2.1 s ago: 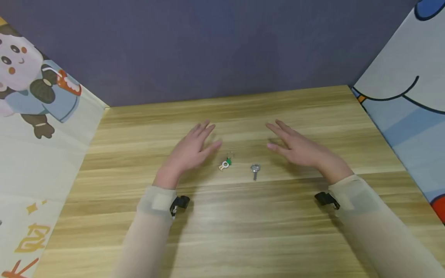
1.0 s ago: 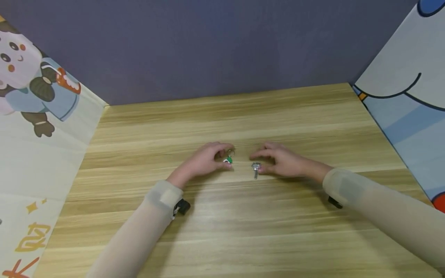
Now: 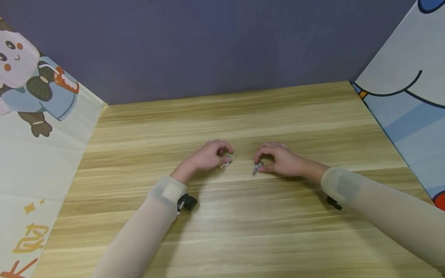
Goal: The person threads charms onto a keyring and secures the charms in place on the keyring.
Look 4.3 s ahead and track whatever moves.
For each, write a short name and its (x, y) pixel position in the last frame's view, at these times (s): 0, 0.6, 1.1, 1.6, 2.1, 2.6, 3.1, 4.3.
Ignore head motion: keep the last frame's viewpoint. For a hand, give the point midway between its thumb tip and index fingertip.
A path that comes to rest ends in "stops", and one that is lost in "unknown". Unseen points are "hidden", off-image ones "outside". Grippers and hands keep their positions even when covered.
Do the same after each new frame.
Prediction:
keyring with green and white charms: (228, 161) (226, 160) (222, 163) (221, 163) (222, 157) (229, 149) (235, 152) (241, 149)
silver key: (257, 168) (258, 167) (259, 164) (258, 165) (260, 154) (264, 141) (257, 141) (255, 143)
left hand: (234, 158) (233, 161) (231, 160) (231, 157) (230, 146) (231, 140) (236, 140) (244, 141)
right hand: (259, 168) (259, 168) (261, 165) (261, 162) (262, 152) (267, 138) (251, 145) (245, 144)

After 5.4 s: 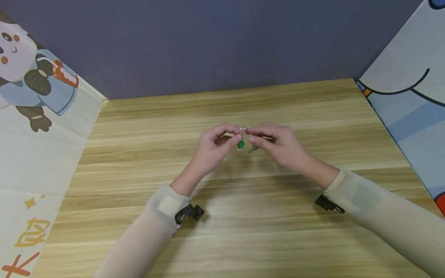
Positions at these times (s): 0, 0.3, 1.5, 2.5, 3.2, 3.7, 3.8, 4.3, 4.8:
keyring with green and white charms: (241, 141) (240, 140) (239, 144) (237, 146) (244, 147) (241, 149) (241, 151) (236, 159) (241, 148)
left hand: (243, 137) (240, 135) (242, 135) (244, 137) (247, 142) (249, 142) (249, 144) (248, 148) (250, 151)
right hand: (250, 137) (251, 136) (248, 140) (245, 139) (249, 142) (250, 144) (250, 145) (250, 153) (251, 156)

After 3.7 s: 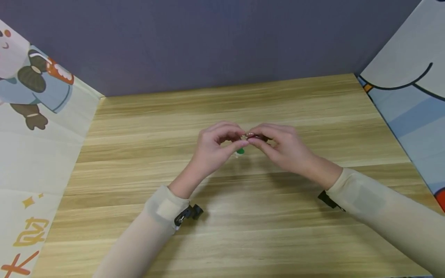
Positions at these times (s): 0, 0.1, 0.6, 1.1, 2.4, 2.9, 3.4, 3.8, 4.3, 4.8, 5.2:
keyring with green and white charms: (241, 148) (241, 149) (237, 157) (241, 146) (245, 146) (246, 145) (246, 143) (249, 146) (249, 147) (246, 144) (248, 148)
silver key: (254, 137) (255, 138) (258, 143) (260, 146) (258, 144) (257, 143) (258, 143) (261, 146) (260, 147) (260, 146) (264, 145)
left hand: (249, 140) (249, 142) (249, 146) (251, 149) (247, 146) (246, 143) (246, 146) (250, 146) (245, 148) (245, 145) (247, 144)
right hand: (251, 142) (251, 143) (251, 151) (252, 154) (252, 151) (253, 148) (255, 148) (255, 150) (254, 152) (253, 149) (253, 147)

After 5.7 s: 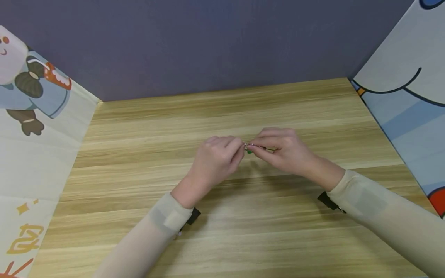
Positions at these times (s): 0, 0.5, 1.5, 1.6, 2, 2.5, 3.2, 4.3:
keyring with green and white charms: (248, 149) (248, 148) (249, 156) (243, 158) (246, 158) (244, 157) (246, 157) (249, 165)
silver key: (261, 147) (260, 146) (261, 147) (258, 146) (258, 146) (257, 146) (255, 149) (254, 155)
left hand: (242, 147) (243, 147) (248, 151) (248, 151) (248, 150) (246, 151) (245, 152) (249, 163)
right hand: (250, 150) (249, 148) (251, 152) (251, 152) (252, 153) (252, 153) (249, 156) (254, 160)

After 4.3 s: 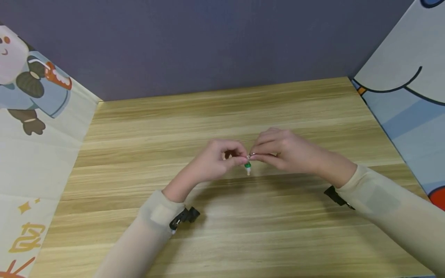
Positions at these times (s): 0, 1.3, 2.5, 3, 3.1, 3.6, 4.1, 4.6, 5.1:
keyring with green and white charms: (248, 164) (251, 154) (239, 134) (238, 139) (238, 144) (238, 149) (238, 148) (241, 146) (241, 144)
silver key: (254, 154) (257, 144) (253, 129) (253, 134) (253, 135) (249, 138) stops
left hand: (249, 163) (250, 151) (235, 129) (236, 132) (237, 132) (236, 139) stops
right hand: (254, 160) (254, 150) (244, 131) (244, 135) (244, 135) (241, 141) (243, 142) unknown

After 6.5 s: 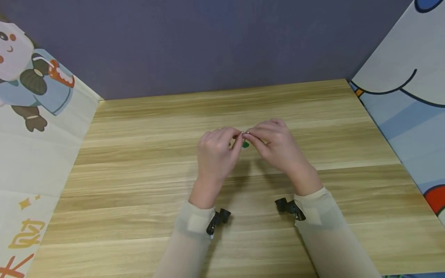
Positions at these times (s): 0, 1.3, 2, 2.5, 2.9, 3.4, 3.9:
keyring with green and white charms: (245, 142) (243, 144) (242, 143) (241, 144) (242, 144) (236, 146) (230, 139)

